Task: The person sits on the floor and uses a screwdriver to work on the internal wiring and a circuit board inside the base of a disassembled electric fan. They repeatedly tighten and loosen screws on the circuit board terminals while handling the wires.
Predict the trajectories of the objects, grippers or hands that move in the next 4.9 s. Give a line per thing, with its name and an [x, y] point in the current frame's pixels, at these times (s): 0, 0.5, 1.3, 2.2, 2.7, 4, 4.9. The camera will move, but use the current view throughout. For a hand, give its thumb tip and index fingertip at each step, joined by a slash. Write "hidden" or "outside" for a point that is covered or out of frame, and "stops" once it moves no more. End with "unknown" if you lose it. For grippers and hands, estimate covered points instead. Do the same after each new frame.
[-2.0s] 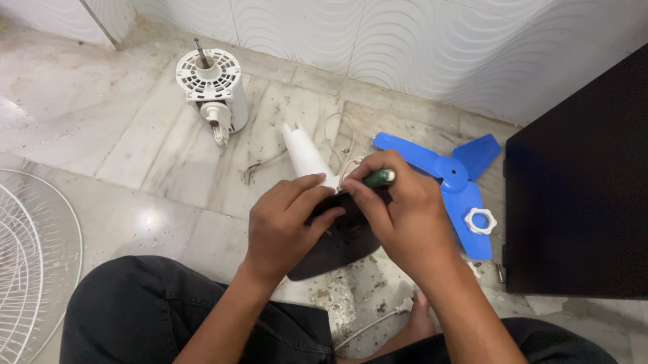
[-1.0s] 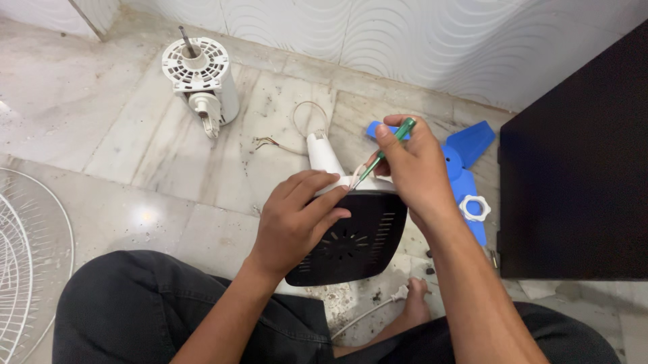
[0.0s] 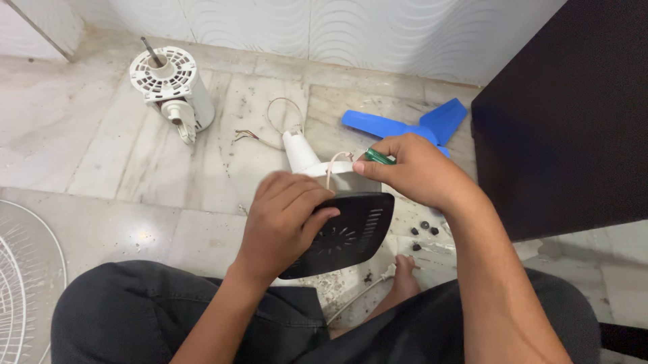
green-handled screwdriver: [377, 157] [427, 151] [481, 145] [488, 175] [462, 198] outside outside
black vented base cover: [336, 236] [351, 202] [427, 118] [414, 139] stops
white fan base with wiring: [339, 187] [334, 198] [326, 214] [326, 214] [326, 214] [299, 333] [298, 337]
left hand: [335, 213]/[327, 197] [262, 145]/[268, 130] [383, 111]/[386, 96] [300, 159]/[289, 126] [288, 221]/[273, 182] outside/[205, 329] outside
right hand: [355, 170]/[365, 171] [390, 120]/[383, 152] [467, 136]/[464, 133] [491, 149]/[486, 144] [498, 176]/[460, 176] outside outside

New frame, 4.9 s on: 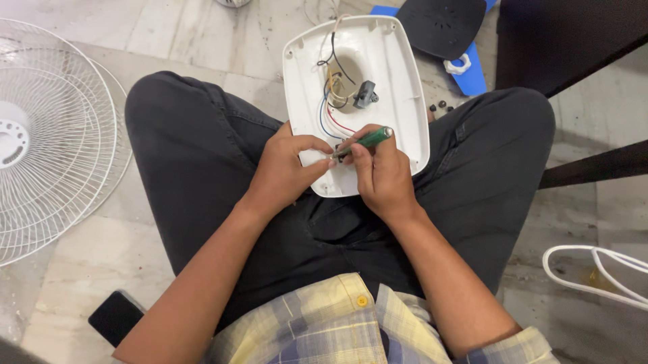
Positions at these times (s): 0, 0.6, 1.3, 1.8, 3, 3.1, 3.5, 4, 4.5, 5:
green-handled screwdriver: [364, 143] [360, 142] [362, 143] [359, 142] [360, 150] [359, 151] [362, 152] [359, 171] stops
white fan base with wiring: [354, 106] [356, 107] [357, 109] [357, 110] [341, 99] [342, 98] [349, 105] stops
right hand: [355, 143]/[358, 137] [351, 146]/[354, 134] [355, 146]/[355, 138] [351, 147]/[353, 138] [349, 151]/[353, 139] [348, 152]/[353, 140] [351, 155]/[351, 144] [350, 173]/[350, 159] [344, 163]/[352, 156] [344, 166]/[357, 164]

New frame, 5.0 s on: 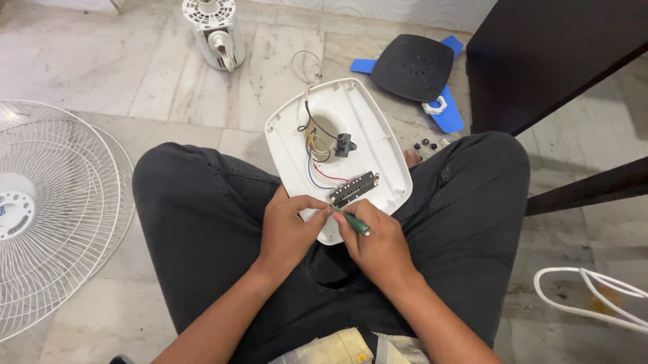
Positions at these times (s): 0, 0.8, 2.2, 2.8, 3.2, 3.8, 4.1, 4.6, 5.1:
right hand: [336, 218]/[348, 215] [340, 226]/[349, 217] [342, 226]/[349, 225] [345, 222]/[358, 222] [344, 225]/[358, 228] [342, 225]/[355, 226] [340, 224]/[354, 212] [343, 222]/[362, 216] [338, 226]/[353, 224]

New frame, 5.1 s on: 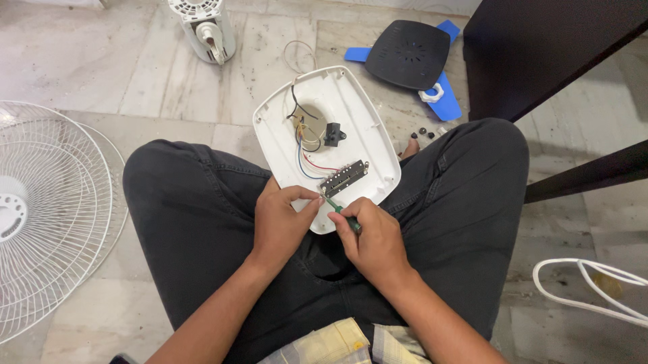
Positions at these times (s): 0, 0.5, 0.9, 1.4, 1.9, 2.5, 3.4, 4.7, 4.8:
right hand: [332, 217]/[348, 215] [339, 210]/[357, 206] [342, 211]/[351, 194] [341, 211]/[352, 200] [338, 220]/[349, 209] [333, 222]/[346, 204] [336, 219]/[352, 195] [341, 220]/[361, 189] [341, 220]/[361, 187]

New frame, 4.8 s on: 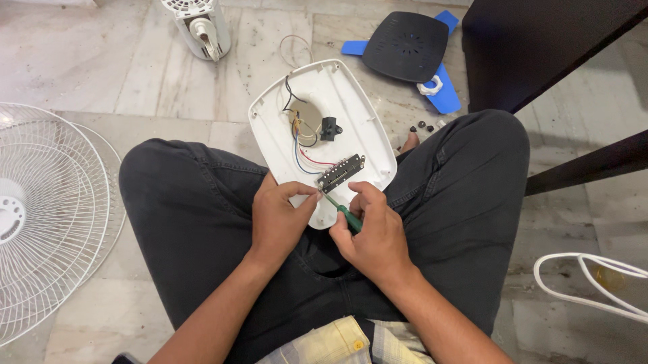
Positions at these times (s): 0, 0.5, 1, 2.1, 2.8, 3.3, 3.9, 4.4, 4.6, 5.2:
green-handled screwdriver: [343, 211] [341, 209] [339, 207] [337, 206] [340, 206] [344, 203] [345, 199] [344, 200] [353, 183] [363, 187]
right hand: [338, 215]/[357, 182] [333, 206]/[347, 190] [332, 209]/[342, 193] [331, 214]/[339, 201] [339, 212]/[349, 192] [341, 205]/[345, 198] [339, 201]/[345, 195] [345, 204]/[347, 196] [357, 190]/[363, 184] [365, 180]/[373, 180]

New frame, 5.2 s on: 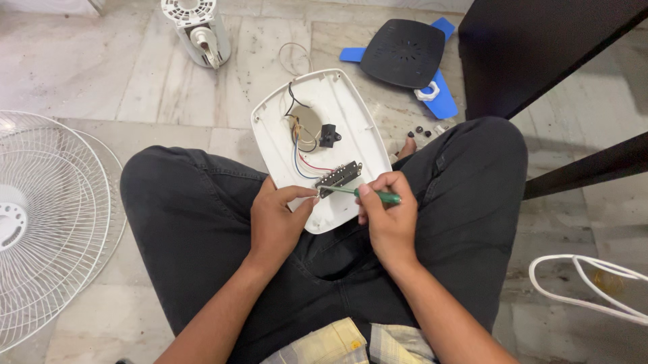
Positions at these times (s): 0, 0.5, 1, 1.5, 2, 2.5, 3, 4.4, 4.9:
green-handled screwdriver: [361, 193] [354, 200] [347, 212] [346, 214] [338, 216] [342, 214] [386, 190] [355, 189] [394, 96]
white fan base with wiring: [322, 150] [323, 150] [322, 150] [322, 150] [322, 151] [322, 151] [320, 149] [307, 141] [254, 122]
left hand: [313, 202]/[312, 190] [313, 201]/[313, 190] [314, 200]/[312, 188] [314, 201]/[313, 190] [313, 201]/[311, 191] [315, 202]/[313, 190] [313, 201]/[311, 188] [303, 191]/[295, 171] [271, 177]/[260, 164]
right hand: [364, 187]/[372, 186] [338, 195]/[345, 187] [329, 204]/[327, 196] [329, 207]/[337, 207] [311, 219]/[333, 208] [318, 213]/[338, 209] [371, 182]/[367, 169] [351, 189]/[355, 177] [370, 97]/[386, 90]

